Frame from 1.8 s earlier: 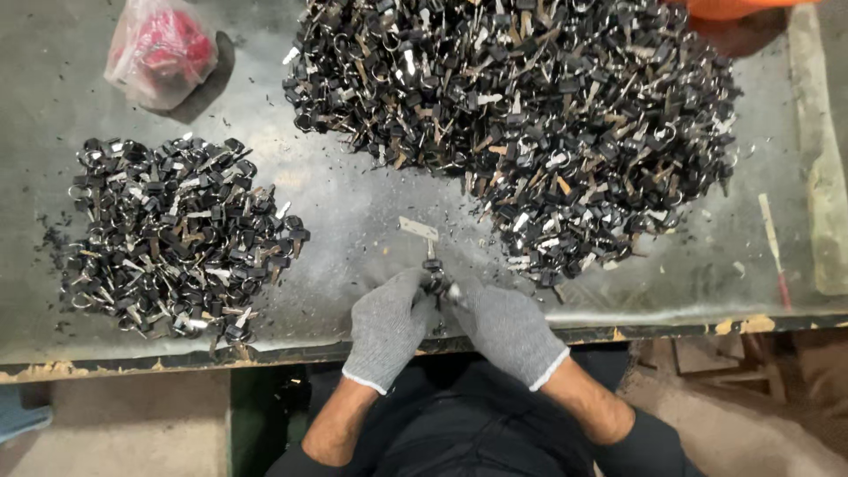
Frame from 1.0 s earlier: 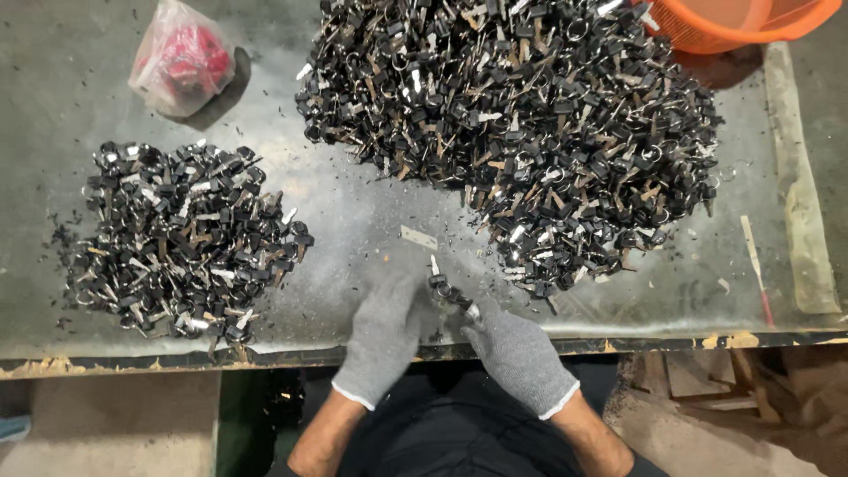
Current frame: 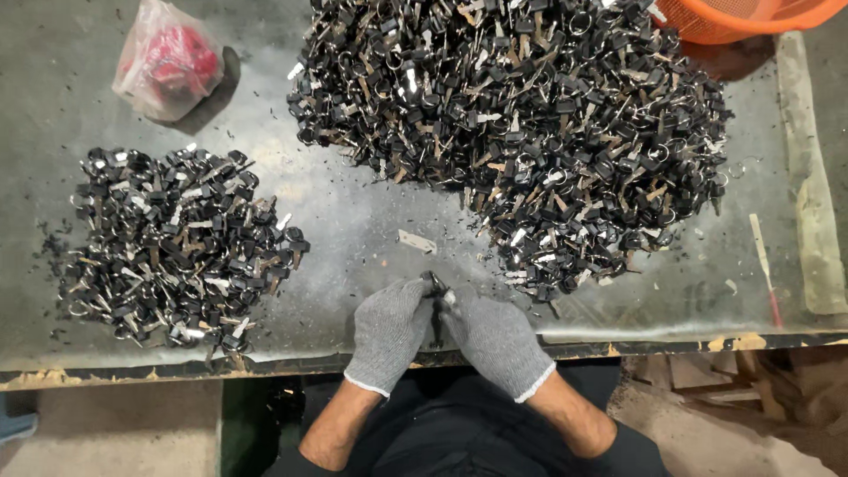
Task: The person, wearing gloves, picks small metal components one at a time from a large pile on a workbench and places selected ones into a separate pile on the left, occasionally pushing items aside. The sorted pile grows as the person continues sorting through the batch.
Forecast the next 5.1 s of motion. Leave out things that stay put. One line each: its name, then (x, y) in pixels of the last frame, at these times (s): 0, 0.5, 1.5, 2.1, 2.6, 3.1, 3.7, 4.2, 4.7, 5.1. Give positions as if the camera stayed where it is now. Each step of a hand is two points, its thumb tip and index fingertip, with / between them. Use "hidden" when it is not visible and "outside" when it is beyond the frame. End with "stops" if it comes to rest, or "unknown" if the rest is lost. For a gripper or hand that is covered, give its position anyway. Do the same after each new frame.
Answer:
black-headed keys on a ring: (436, 288) (437, 277) (433, 270) (441, 284) (444, 284) hidden hidden hidden hidden hidden
large pile of black-headed keys: (511, 117) (511, 117) (511, 117) (511, 117) (511, 117) (511, 117) (515, 113) (518, 114) (512, 99) (512, 102)
left hand: (426, 303)/(427, 288) (428, 301)/(429, 287) (424, 302)/(436, 276) (429, 307)/(425, 296) (426, 301)/(417, 306) (491, 255)/(481, 224) (490, 253)/(492, 215) (460, 265)/(447, 226) (450, 257)/(452, 226) (481, 311)/(469, 267)
right hand: (449, 315)/(465, 303) (451, 312)/(458, 278) (454, 309)/(455, 273) (457, 309)/(461, 302) (450, 308)/(463, 289) (476, 314)/(495, 286) (556, 244)/(568, 184) (541, 272)/(551, 225) (492, 264)/(508, 245) (441, 320)/(456, 274)

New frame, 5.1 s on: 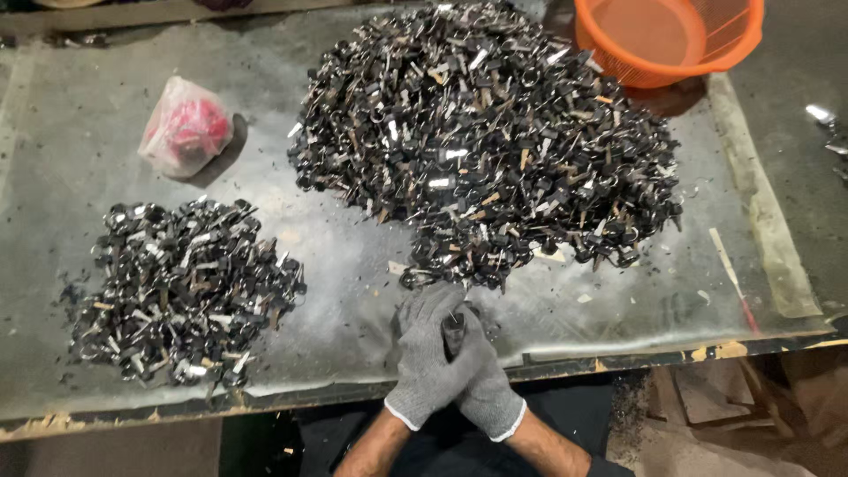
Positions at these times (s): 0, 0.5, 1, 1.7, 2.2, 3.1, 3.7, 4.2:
large pile of black-headed keys: (485, 143) (485, 143) (469, 139) (468, 142) stops
left hand: (471, 335)/(457, 293) (449, 272)/(431, 266) (472, 286)/(456, 268) (464, 284)/(449, 262) (468, 278)/(446, 264) (461, 279)/(438, 265) stops
right hand: (437, 351)/(448, 305) (622, 248)/(663, 230) (634, 122)/(643, 103) (513, 215)/(543, 160) (585, 180)/(616, 166) (610, 118)/(638, 94) (558, 85)/(586, 46) (448, 140)/(469, 84)

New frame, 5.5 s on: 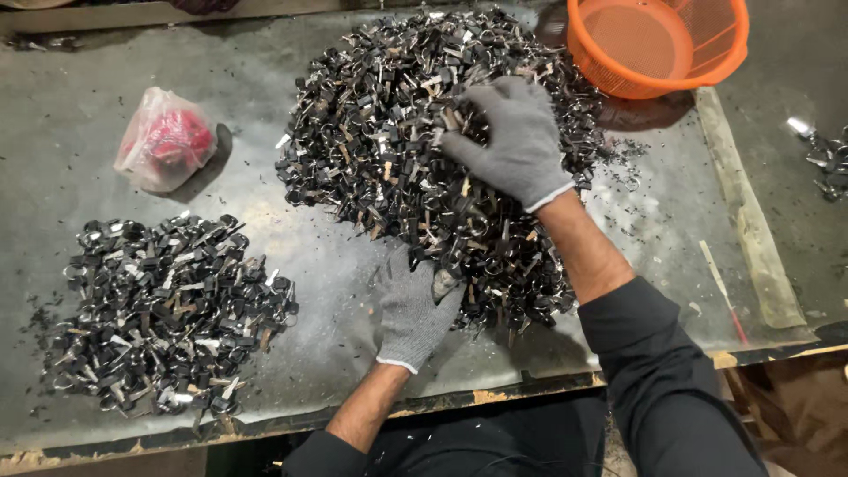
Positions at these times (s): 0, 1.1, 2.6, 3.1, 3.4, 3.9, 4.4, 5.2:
left hand: (459, 290)/(433, 263) (460, 301)/(439, 275) (459, 299)/(431, 282) (463, 292)/(440, 267) (457, 288)/(440, 274) (447, 274)/(424, 269) (441, 270)/(418, 267) (440, 275)/(416, 268)
right hand: (449, 143)/(473, 94) (511, 56)/(513, 38) (578, 75)/(582, 72) (554, 90)/(562, 82) (506, 127)/(521, 94) (431, 218)/(449, 163) (611, 150)/(619, 136) (435, 215)/(454, 165)

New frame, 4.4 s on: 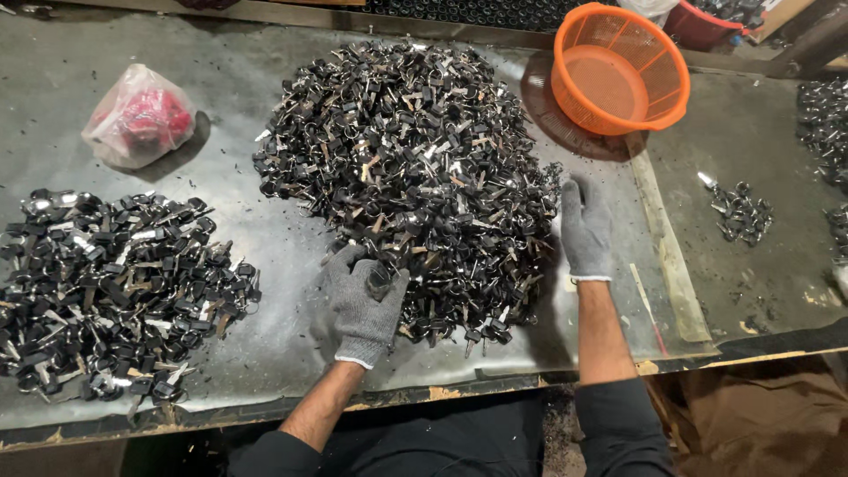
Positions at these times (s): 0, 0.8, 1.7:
left hand: (405, 276)/(382, 272) (403, 280)/(381, 272) (381, 246)/(363, 241)
right hand: (563, 181)/(569, 170) (406, 221)/(427, 177) (518, 77)/(523, 86)

